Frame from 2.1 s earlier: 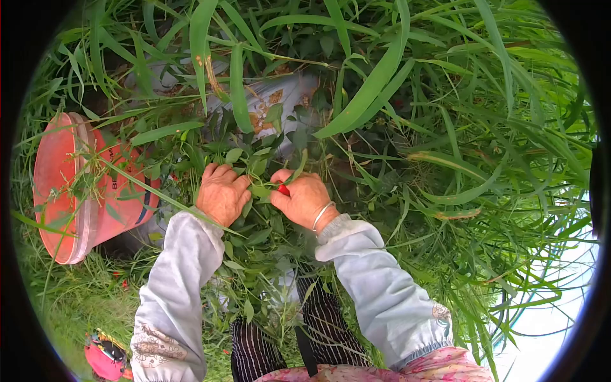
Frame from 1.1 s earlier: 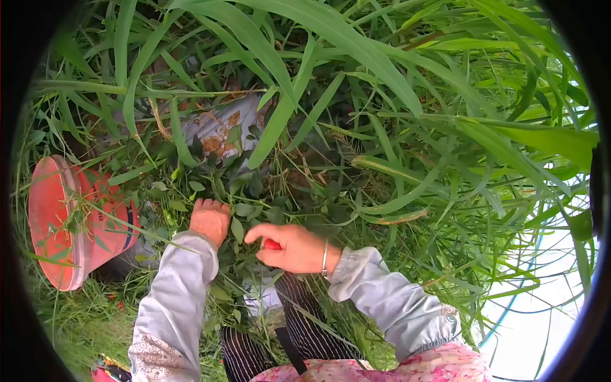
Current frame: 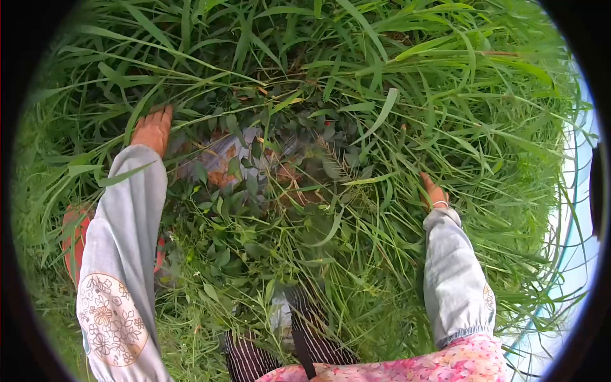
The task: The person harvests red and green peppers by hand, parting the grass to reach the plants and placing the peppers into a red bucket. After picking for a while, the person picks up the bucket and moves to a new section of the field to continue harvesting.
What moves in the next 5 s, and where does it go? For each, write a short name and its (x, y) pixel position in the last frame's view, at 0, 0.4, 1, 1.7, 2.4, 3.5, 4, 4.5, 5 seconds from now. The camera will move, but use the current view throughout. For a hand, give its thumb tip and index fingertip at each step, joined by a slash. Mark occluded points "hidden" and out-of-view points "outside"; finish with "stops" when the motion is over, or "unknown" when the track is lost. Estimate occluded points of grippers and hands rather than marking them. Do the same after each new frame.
left hand: (159, 133)/(167, 106) (172, 144)/(182, 110) (183, 210)/(191, 190) (324, 133)/(332, 113) (328, 123)/(333, 95) (225, 184)/(236, 172) (194, 193)/(196, 190) (203, 199)/(211, 190) (219, 194)/(217, 182)
right hand: (420, 189)/(422, 172) (433, 182)/(441, 161) (335, 151)/(327, 125) (388, 73)/(386, 56) (383, 122)/(377, 112) (323, 193)/(314, 184) (260, 258)/(251, 245) (249, 248)/(230, 229) (250, 231)/(238, 221)

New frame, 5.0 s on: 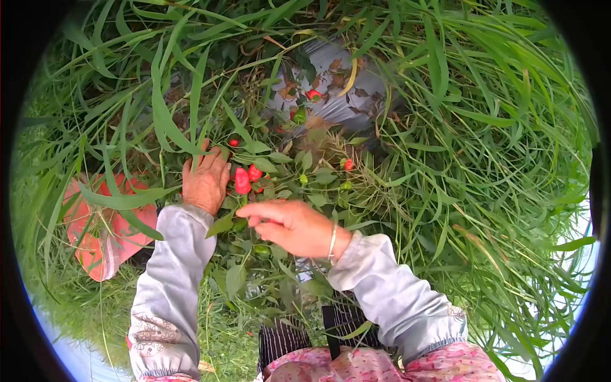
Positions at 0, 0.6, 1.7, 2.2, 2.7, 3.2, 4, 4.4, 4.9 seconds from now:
handful of red and green peppers: hidden (315, 114) (251, 148) (252, 166) (254, 185) (315, 129) (332, 182) (298, 143) (310, 159)
left hand: (224, 166)/(222, 151) (226, 170)/(225, 153) (245, 174)/(228, 139) (242, 171)/(238, 157) (233, 167)/(230, 157) stops
right hand: (260, 229)/(244, 214) (309, 86)/(305, 92) (236, 144)/(243, 146) (232, 158)/(249, 157) (234, 179)/(252, 183) (314, 111)/(317, 111) (326, 165)/(323, 167) (291, 128)/(301, 106) (292, 145)/(292, 142)

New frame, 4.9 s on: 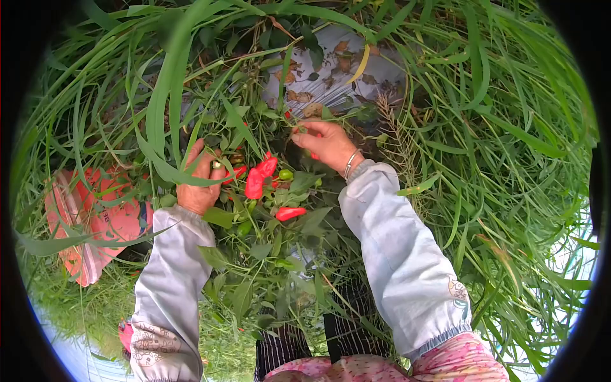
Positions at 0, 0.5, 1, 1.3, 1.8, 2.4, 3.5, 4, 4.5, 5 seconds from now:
handful of red and green peppers: (314, 155) (301, 191) (298, 148) (297, 130) (256, 179) (240, 187) hidden hidden hidden hidden
handful of red peppers: (254, 183) (254, 183) (254, 183) (254, 183) (254, 183) (254, 183) (254, 183) (254, 183) (275, 173) (273, 263)
left hand: (220, 164)/(214, 151) (222, 166)/(216, 154) (218, 164)/(218, 153) (222, 165)/(218, 152) (228, 169)/(222, 156) (213, 172)/(225, 153) (232, 182)/(230, 177) (227, 175)/(229, 166) (231, 175)/(235, 165) (254, 181)/(257, 167)
right hand: (294, 139)/(293, 133) (290, 189)/(280, 176) (286, 131)/(288, 121) (291, 139)/(294, 129) (249, 189)/(243, 170) (228, 187)/(237, 176) (61, 280)/(46, 251) (291, 190)/(286, 190) (285, 211)/(277, 194) (264, 266)/(275, 259)

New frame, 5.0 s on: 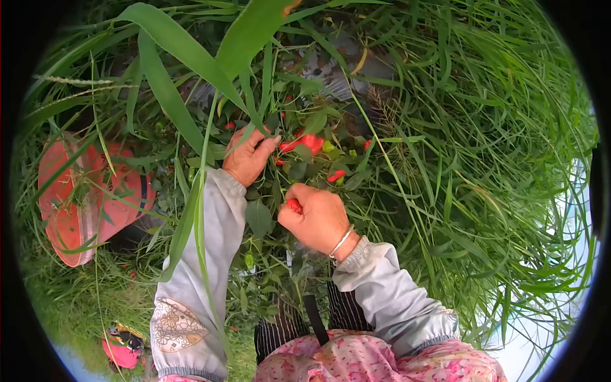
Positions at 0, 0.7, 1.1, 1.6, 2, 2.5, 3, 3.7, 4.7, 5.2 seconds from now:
handful of red peppers: (294, 205) (328, 177) (298, 147) (314, 178) (330, 207) (386, 159) (359, 189) (317, 232) (277, 246) (328, 299)
left hand: (272, 143)/(273, 132) (247, 118)/(248, 117) (219, 117)/(210, 101) (292, 120)/(278, 128) (262, 101)/(266, 105) (229, 83)/(241, 95) (252, 93)/(257, 112) (243, 93)/(247, 114) (270, 221)/(258, 230) (238, 258)/(243, 248)
right hand: (287, 208)/(296, 202) (326, 179)/(320, 167) (303, 153)/(304, 137) (290, 155)/(304, 151) (335, 184)/(331, 184) (405, 142)/(392, 130) (290, 147)/(284, 135) (309, 244)/(297, 232) (276, 257)/(273, 238) (325, 325)/(316, 312)

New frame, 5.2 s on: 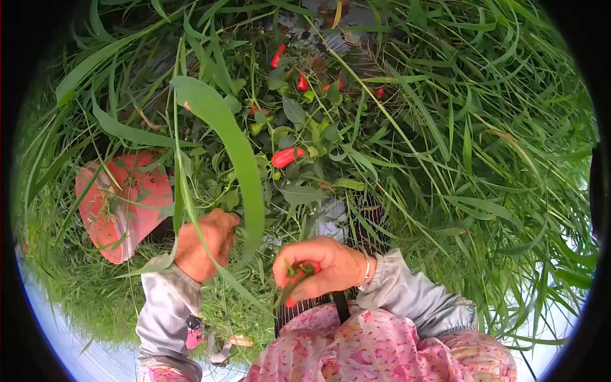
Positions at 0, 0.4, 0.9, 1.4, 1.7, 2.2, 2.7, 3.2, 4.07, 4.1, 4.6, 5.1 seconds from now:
handful of red peppers: (302, 273) (321, 188) (269, 178) (296, 150) (297, 155) (262, 181) (251, 166) hidden hidden hidden (331, 146) (290, 143)
handful of red peppers: (286, 157) (273, 180) (253, 220) (236, 202) (228, 194) (217, 181) hidden hidden hidden hidden (274, 134) (273, 49)
left hand: (231, 234)/(234, 224) (284, 171)/(285, 154) (265, 212)/(261, 200) (254, 163)/(260, 155) (249, 127)/(259, 114) (230, 173)/(231, 168) (252, 246)/(251, 219) (300, 101)/(305, 88) (325, 101)/(328, 88) (323, 104)/(330, 87) (286, 144)/(291, 129) (277, 53)/(265, 53)
right hand: (293, 300)/(285, 287) (322, 176)/(319, 170) (254, 158)/(253, 155) (297, 126)/(283, 129) (300, 131)/(284, 134) (246, 164)/(247, 163) (244, 168)/(248, 162) (250, 169)/(252, 170) (254, 175)/(253, 165) (255, 177)/(253, 167) (323, 135)/(322, 130) (287, 143)/(286, 138)

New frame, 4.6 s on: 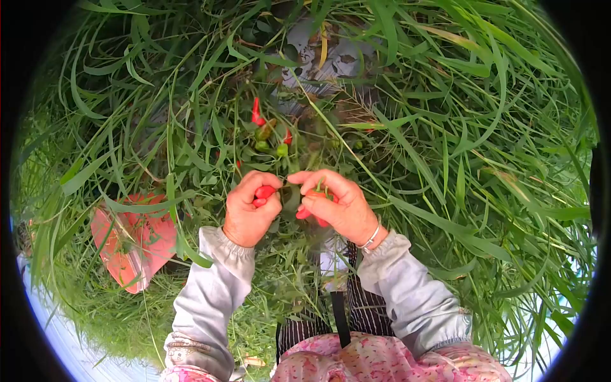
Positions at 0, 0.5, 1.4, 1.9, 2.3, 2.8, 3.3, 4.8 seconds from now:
handful of red peppers: (315, 207) (285, 194) (322, 199) (308, 153) (298, 125) (308, 130) (317, 166) hidden
handful of red peppers: (264, 195) (259, 101) (237, 133) (249, 194) (241, 196) (253, 182) (266, 167) hidden
left hand: (276, 202)/(280, 189) (263, 106)/(253, 105) (250, 139)/(248, 133) (258, 198)/(257, 187) (246, 199)/(245, 188) (269, 162)/(267, 147) (263, 173)/(256, 158) (137, 279)/(141, 278)
right hand: (307, 198)/(307, 192) (281, 195)/(281, 189) (317, 186)/(313, 182) (310, 143)/(314, 134) (292, 135)/(302, 123) (300, 136)/(307, 127) (315, 158)/(313, 149) (176, 311)/(175, 305)

